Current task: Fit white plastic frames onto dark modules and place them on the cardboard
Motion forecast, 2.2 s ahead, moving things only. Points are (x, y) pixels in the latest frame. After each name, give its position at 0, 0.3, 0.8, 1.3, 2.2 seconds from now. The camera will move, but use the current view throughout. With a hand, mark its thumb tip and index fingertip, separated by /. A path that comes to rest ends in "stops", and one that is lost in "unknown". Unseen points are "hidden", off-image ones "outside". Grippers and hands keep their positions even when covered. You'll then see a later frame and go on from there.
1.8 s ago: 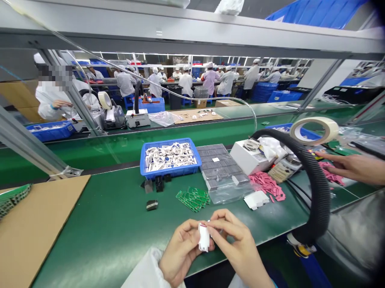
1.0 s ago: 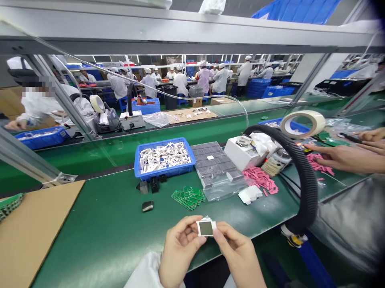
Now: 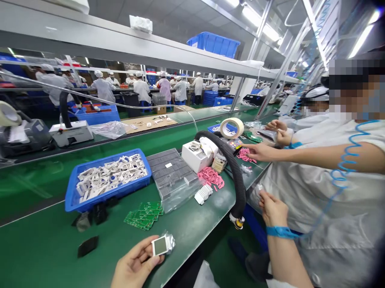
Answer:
white-framed display module: (160, 246) (160, 247) (158, 248) (154, 249) (131, 245)
left hand: (161, 253)/(158, 239) (160, 254)/(158, 241) (162, 265)/(156, 242) (152, 249)/(153, 243) (124, 241)/(130, 234)
right hand: (259, 188)/(261, 193) (216, 218)/(219, 218) (163, 246)/(167, 248) (170, 236)/(173, 235) (152, 218)/(145, 214)

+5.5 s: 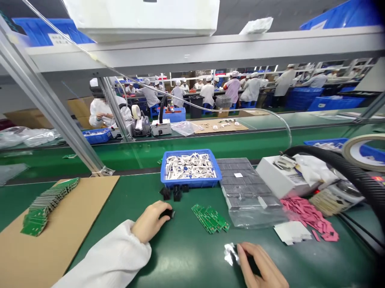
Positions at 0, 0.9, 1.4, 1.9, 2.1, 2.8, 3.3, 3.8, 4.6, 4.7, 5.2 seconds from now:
dark display panel: (167, 214) (221, 252) (220, 251) (212, 244) (214, 244) (216, 254) (214, 257) (248, 240) (248, 239) (248, 238) (237, 241)
white plastic frame: hidden hidden hidden hidden hidden hidden hidden hidden hidden (172, 163) (227, 236)
left hand: (169, 217)/(174, 212) (221, 257)/(218, 246) (220, 257)/(216, 246) (213, 243)/(209, 239) (215, 245)/(210, 242) (212, 245)/(213, 247) (210, 246)/(212, 254) (225, 249)/(234, 245) (177, 169)/(176, 171) (178, 164)/(175, 166) (226, 244)/(222, 225)
right hand: (241, 253)/(241, 252) (226, 249)/(226, 249) (226, 248)/(225, 249) (233, 252)/(234, 249) (241, 252)/(243, 246) (218, 266)/(214, 245) (217, 270)/(212, 249) (244, 248)/(247, 239) (246, 248)/(246, 237) (245, 248)/(245, 237) (243, 267)/(240, 250)

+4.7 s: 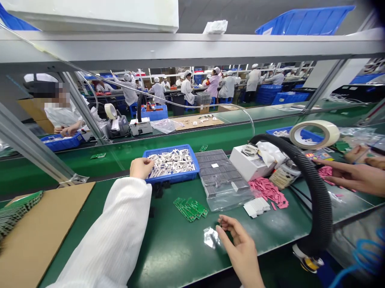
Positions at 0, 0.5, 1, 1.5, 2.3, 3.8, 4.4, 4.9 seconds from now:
dark display panel: (221, 220) (211, 225) (198, 231) (198, 227) (198, 227) (199, 239) (187, 221) (189, 226)
white plastic frame: (150, 162) (202, 222) (198, 232) (198, 228) (198, 227) (199, 240) (187, 222) (189, 227)
white backing plate: hidden hidden hidden hidden (249, 210) (207, 235) (195, 218) (201, 224)
left hand: (157, 162)/(155, 165) (201, 229)/(198, 213) (197, 221)/(203, 223) (198, 220)/(205, 219) (198, 218)/(206, 220) (195, 234)/(210, 240) (186, 215)/(199, 218) (187, 220)/(204, 224)
right hand: (219, 229)/(220, 220) (215, 245)/(212, 231) (205, 234)/(200, 221) (231, 221)/(225, 217) (254, 215)/(244, 205) (203, 244)/(213, 249) (221, 239)/(218, 238) (204, 234)/(206, 218)

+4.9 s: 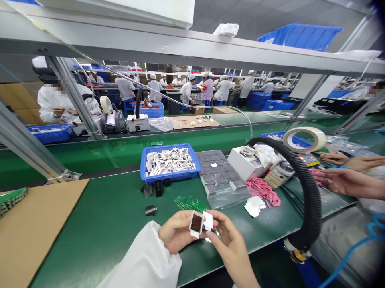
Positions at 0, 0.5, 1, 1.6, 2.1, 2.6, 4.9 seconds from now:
white plastic frame: (196, 224) (203, 223) (204, 224) (206, 225) (206, 229) (206, 231) hidden
white backing plate: (208, 221) (208, 220) (204, 224) (206, 225) (206, 229) (206, 231) hidden
pink connector strip: hidden hidden hidden (271, 203) (216, 222) (207, 219) hidden
left hand: (195, 216)/(211, 220) (201, 216)/(211, 221) (203, 219)/(210, 217) (204, 217)/(208, 211) (205, 220)/(205, 216) (205, 225)/(204, 221) (302, 226)/(295, 237)
right hand: (210, 230)/(211, 215) (213, 229)/(208, 208) (212, 240)/(203, 222) (272, 201)/(271, 207) (224, 226)/(223, 231) (211, 220)/(215, 222) (273, 217)/(264, 234)

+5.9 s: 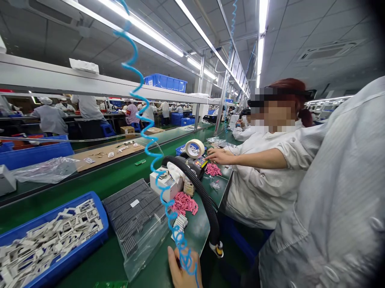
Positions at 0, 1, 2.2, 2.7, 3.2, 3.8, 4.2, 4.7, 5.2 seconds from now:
right hand: (172, 247)/(175, 268) (172, 248)/(175, 269) (217, 177)/(215, 181) (229, 163)/(227, 165) (181, 261)/(184, 274) outside outside outside outside

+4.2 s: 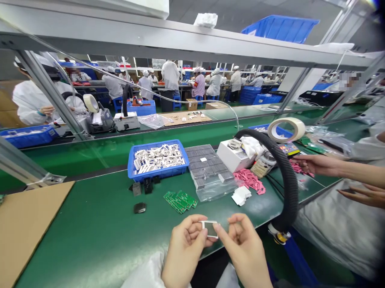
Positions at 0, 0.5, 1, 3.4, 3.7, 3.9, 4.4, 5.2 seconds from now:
white plastic frame: (210, 230) (192, 233) (169, 225) hidden hidden hidden hidden hidden
white backing plate: hidden (192, 233) (169, 225) hidden hidden hidden hidden hidden
dark display panel: hidden hidden hidden hidden (141, 208) (141, 208) (137, 209) (189, 207)
left hand: (211, 226)/(208, 220) (188, 223)/(190, 221) (166, 218)/(169, 215) unknown
right hand: (219, 222)/(225, 226) (199, 238)/(191, 237) (195, 204)/(194, 198) (209, 206)/(207, 209) (210, 209)/(207, 211) (208, 210)/(206, 212) (210, 210)/(207, 213) (193, 205)/(190, 203)

